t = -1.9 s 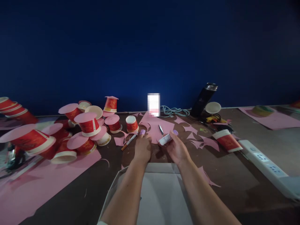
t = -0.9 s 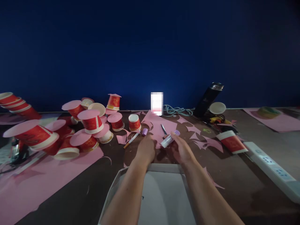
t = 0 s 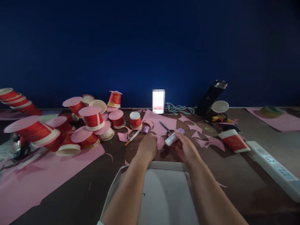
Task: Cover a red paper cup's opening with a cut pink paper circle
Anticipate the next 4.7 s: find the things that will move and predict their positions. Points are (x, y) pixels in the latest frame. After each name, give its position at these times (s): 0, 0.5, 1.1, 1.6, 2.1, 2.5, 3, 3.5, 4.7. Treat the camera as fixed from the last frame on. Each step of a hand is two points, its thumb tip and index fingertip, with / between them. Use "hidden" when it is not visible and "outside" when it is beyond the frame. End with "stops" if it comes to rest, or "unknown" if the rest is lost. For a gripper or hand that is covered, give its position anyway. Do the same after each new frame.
white and purple glue stick: (174, 137) (173, 137) (166, 137) (162, 136) (173, 135) (167, 141) (167, 145) (173, 141) (166, 141)
left hand: (155, 144)/(156, 143) (162, 146)/(160, 142) (155, 138)/(156, 141) stops
right hand: (175, 130)/(171, 134) (175, 130)/(170, 134) (165, 135)/(167, 135) (161, 139)/(161, 137) (171, 133)/(173, 131) (165, 139)/(168, 139) (166, 144)/(168, 143) (171, 140)/(173, 138) (163, 141)/(165, 139)

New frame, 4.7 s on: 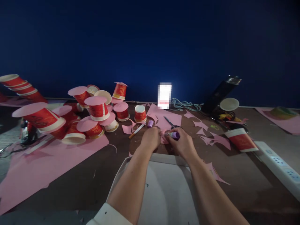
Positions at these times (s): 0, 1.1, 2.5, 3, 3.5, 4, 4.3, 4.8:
white and purple glue stick: (172, 135) (173, 138) (186, 129) (199, 133) stops
pink paper circle: (164, 139) (163, 140) (162, 130) (165, 127) (172, 123) stops
left hand: (162, 133)/(161, 136) (160, 134)/(161, 137) (162, 128)/(162, 133) (165, 128)/(167, 126) (162, 123)/(163, 116) (168, 127)/(168, 129) (169, 128)/(166, 132) (170, 128)/(166, 131)
right hand: (168, 135)/(171, 133) (170, 137)/(173, 136) (186, 129)/(190, 125) (176, 127)/(171, 131) (176, 129)/(177, 134) (175, 129)/(175, 133) stops

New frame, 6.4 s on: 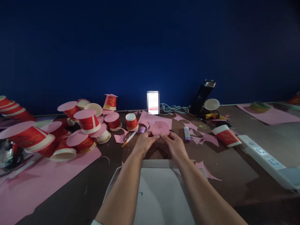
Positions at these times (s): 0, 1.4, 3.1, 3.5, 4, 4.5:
pink paper circle: (160, 129) (164, 134) (162, 134) (156, 134) hidden hidden
right hand: (162, 134)/(162, 135) (164, 133)/(163, 134) (164, 135)/(163, 133) (160, 136)/(160, 137) (168, 132)/(170, 130) (182, 129)/(182, 126)

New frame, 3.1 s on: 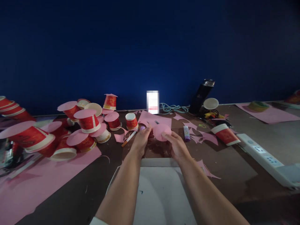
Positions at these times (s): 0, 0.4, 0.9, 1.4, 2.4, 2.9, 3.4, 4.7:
white and purple glue stick: (187, 133) (187, 133) (187, 133) (181, 131) (171, 126) (172, 126) (172, 127) (170, 128)
pink paper circle: (162, 133) (156, 133) hidden hidden hidden hidden hidden hidden
small red paper cup: (132, 121) (132, 121) (132, 121) (132, 120) (155, 133) (154, 134) hidden (156, 135)
right hand: (164, 134)/(162, 132) (160, 135)/(160, 136) (167, 131)/(170, 129) (182, 128)/(181, 125) (174, 127)/(171, 123) (179, 125)/(176, 124) (176, 127)/(172, 124) (172, 128)/(170, 128)

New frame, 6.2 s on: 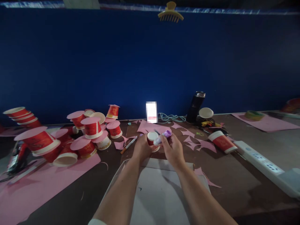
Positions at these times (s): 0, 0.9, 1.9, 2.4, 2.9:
white and purple glue stick: (163, 137) (167, 135) (167, 135) stops

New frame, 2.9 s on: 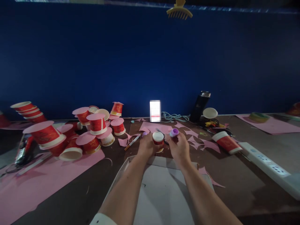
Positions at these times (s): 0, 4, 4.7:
right hand: (167, 134)/(170, 136) (173, 131)/(176, 133) (168, 135)/(170, 131)

